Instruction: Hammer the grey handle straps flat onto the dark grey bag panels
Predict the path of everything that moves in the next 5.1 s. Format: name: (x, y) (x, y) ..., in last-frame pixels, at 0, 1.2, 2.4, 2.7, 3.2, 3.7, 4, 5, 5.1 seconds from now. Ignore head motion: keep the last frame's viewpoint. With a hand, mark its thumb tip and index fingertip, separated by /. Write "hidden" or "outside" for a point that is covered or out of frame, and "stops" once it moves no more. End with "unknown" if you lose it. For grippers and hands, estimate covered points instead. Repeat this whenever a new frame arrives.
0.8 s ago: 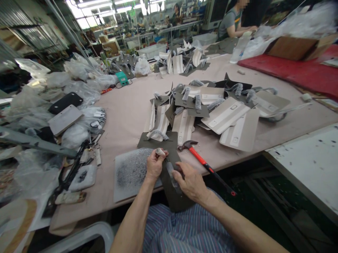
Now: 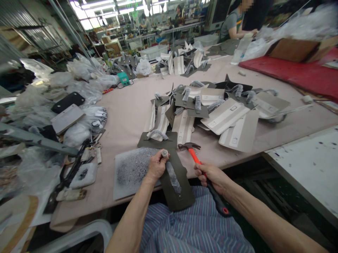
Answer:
red and black claw hammer: (203, 174) (204, 164) (198, 165) (198, 165) (198, 165) (198, 165) (203, 164) (201, 175) (196, 156)
tape-wrapped punch tool: (164, 154) (163, 154) (142, 158) (143, 157) (143, 155) (156, 150) (157, 150) (161, 153) (161, 152)
dark grey bag panel with handle: (157, 140) (157, 140) (157, 140) (155, 144) (166, 173) (167, 177) stops
left hand: (167, 157)/(168, 154) (167, 157)/(167, 153) (149, 158)/(148, 157) (148, 156)/(147, 155) (148, 155)/(144, 152) (161, 151)/(159, 149) (161, 151)/(160, 150) (163, 155)/(165, 153) (163, 155)/(165, 153)
right hand: (195, 163)/(197, 167) (197, 161)/(199, 159) (139, 151)/(138, 143) (155, 137)/(154, 131) (167, 174)/(166, 161) (169, 173)/(169, 161) (197, 162)/(199, 158) (196, 158)/(195, 164) (192, 153)/(193, 161)

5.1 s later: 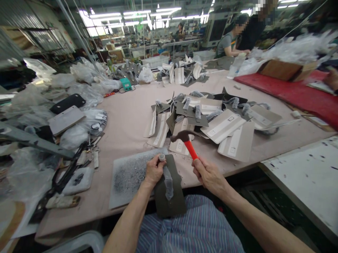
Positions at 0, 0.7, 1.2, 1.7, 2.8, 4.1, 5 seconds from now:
red and black claw hammer: (199, 163) (193, 162) (205, 171) (205, 171) (200, 170) (202, 165) (197, 164)
tape-wrapped punch tool: (162, 158) (162, 159) (161, 159) (142, 144) (161, 156) (165, 159) (134, 172)
dark grey bag panel with handle: (169, 186) (169, 185) (169, 186) (169, 179) (172, 185) (172, 182) (146, 157)
left hand: (164, 162)/(166, 160) (164, 162)/(166, 160) (166, 162)/(165, 159) (150, 146)/(146, 145) (165, 157)/(164, 155) (167, 160)/(168, 156) (140, 169)/(139, 170)
right hand: (194, 160)/(194, 168) (189, 166)/(193, 171) (185, 173)/(175, 163) (174, 170)/(174, 165) (197, 171)/(199, 171) (200, 164)/(199, 167) (157, 155)/(155, 156)

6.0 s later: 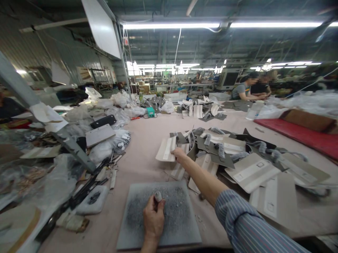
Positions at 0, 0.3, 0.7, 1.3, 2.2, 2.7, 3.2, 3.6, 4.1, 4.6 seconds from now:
red and black claw hammer: (227, 214) (227, 214) (227, 214) (231, 211) (227, 193) (219, 190) (222, 205) (234, 217) (234, 217) (228, 210)
tape-wrapped punch tool: (157, 197) (157, 196) (175, 184) (178, 185) (181, 187) (181, 190) (182, 189) (174, 180) (181, 185) (185, 190)
dark grey bag panel with handle: (167, 149) (187, 208) (192, 229) (193, 226) (191, 228) (191, 229) (190, 228) (187, 230) (200, 237) (199, 236)
left hand: (163, 199)/(161, 197) (163, 198)/(160, 197) (180, 187)/(176, 182) (184, 188)/(179, 184) (185, 192)/(185, 190) (184, 194)/(186, 190) (185, 194)/(185, 189) (179, 181)/(175, 180) (188, 189)/(184, 185) (191, 194)/(188, 190)
right hand: (167, 143)/(168, 142) (188, 191)/(185, 187) (196, 215)/(189, 211) (225, 205)/(221, 195) (222, 198)/(222, 207) (217, 186)/(220, 194) (219, 208)/(214, 199) (186, 234)/(184, 227) (187, 212)/(191, 206) (216, 211)/(217, 203)

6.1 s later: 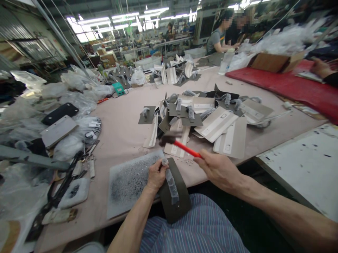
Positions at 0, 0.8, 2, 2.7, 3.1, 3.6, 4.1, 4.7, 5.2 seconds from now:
red and black claw hammer: (196, 155) (191, 162) (194, 167) stops
tape-wrapped punch tool: (164, 162) (163, 161) (139, 167) (139, 167) (136, 164) (151, 158) stops
dark grey bag panel with handle: (152, 132) (152, 132) (152, 132) (149, 127) (163, 186) stops
left hand: (166, 165)/(168, 163) (167, 165)/(166, 161) (145, 168)/(144, 166) (144, 167)/(143, 166) (141, 162)/(139, 160) (157, 159)/(156, 158) stops
right hand: (194, 158)/(200, 164) (189, 167)/(187, 161) (131, 150)/(131, 148) (154, 133)/(153, 134) (170, 179)/(162, 177) (180, 175)/(167, 166) (197, 172)/(198, 170) stops

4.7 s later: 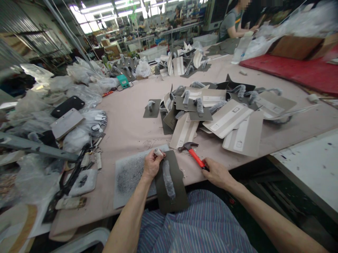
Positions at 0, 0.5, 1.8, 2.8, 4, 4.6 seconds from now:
red and black claw hammer: (203, 165) (201, 164) (197, 154) (208, 164) (204, 156) (207, 170)
tape-wrapped punch tool: (158, 153) (158, 153) (163, 156) (113, 147) (161, 152) (164, 155)
dark grey bag panel with handle: (171, 182) (170, 183) (169, 184) (164, 192) (174, 180) (175, 182)
left hand: (163, 154)/(162, 153) (163, 155)/(161, 153) (164, 159)/(166, 157) (122, 145)/(118, 145) (165, 153)/(164, 151) (166, 158)/(168, 155)
right hand: (204, 169)/(203, 166) (204, 172)/(205, 168) (195, 155)/(199, 164) (168, 170)/(165, 169) (206, 162)/(202, 153) (199, 165)/(202, 166)

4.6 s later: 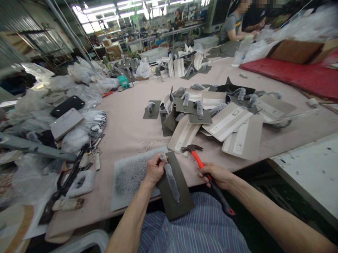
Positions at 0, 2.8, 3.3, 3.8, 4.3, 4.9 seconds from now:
red and black claw hammer: (206, 174) hidden (200, 163) stops
tape-wrapped punch tool: (163, 157) (140, 180) (141, 174) (138, 172) (135, 170) (154, 152)
dark grey bag panel with handle: (183, 135) hidden (175, 135) (180, 133) (165, 144) (170, 179)
left hand: (165, 161)/(167, 158) (143, 180)/(143, 173) (146, 173)/(144, 171) unknown

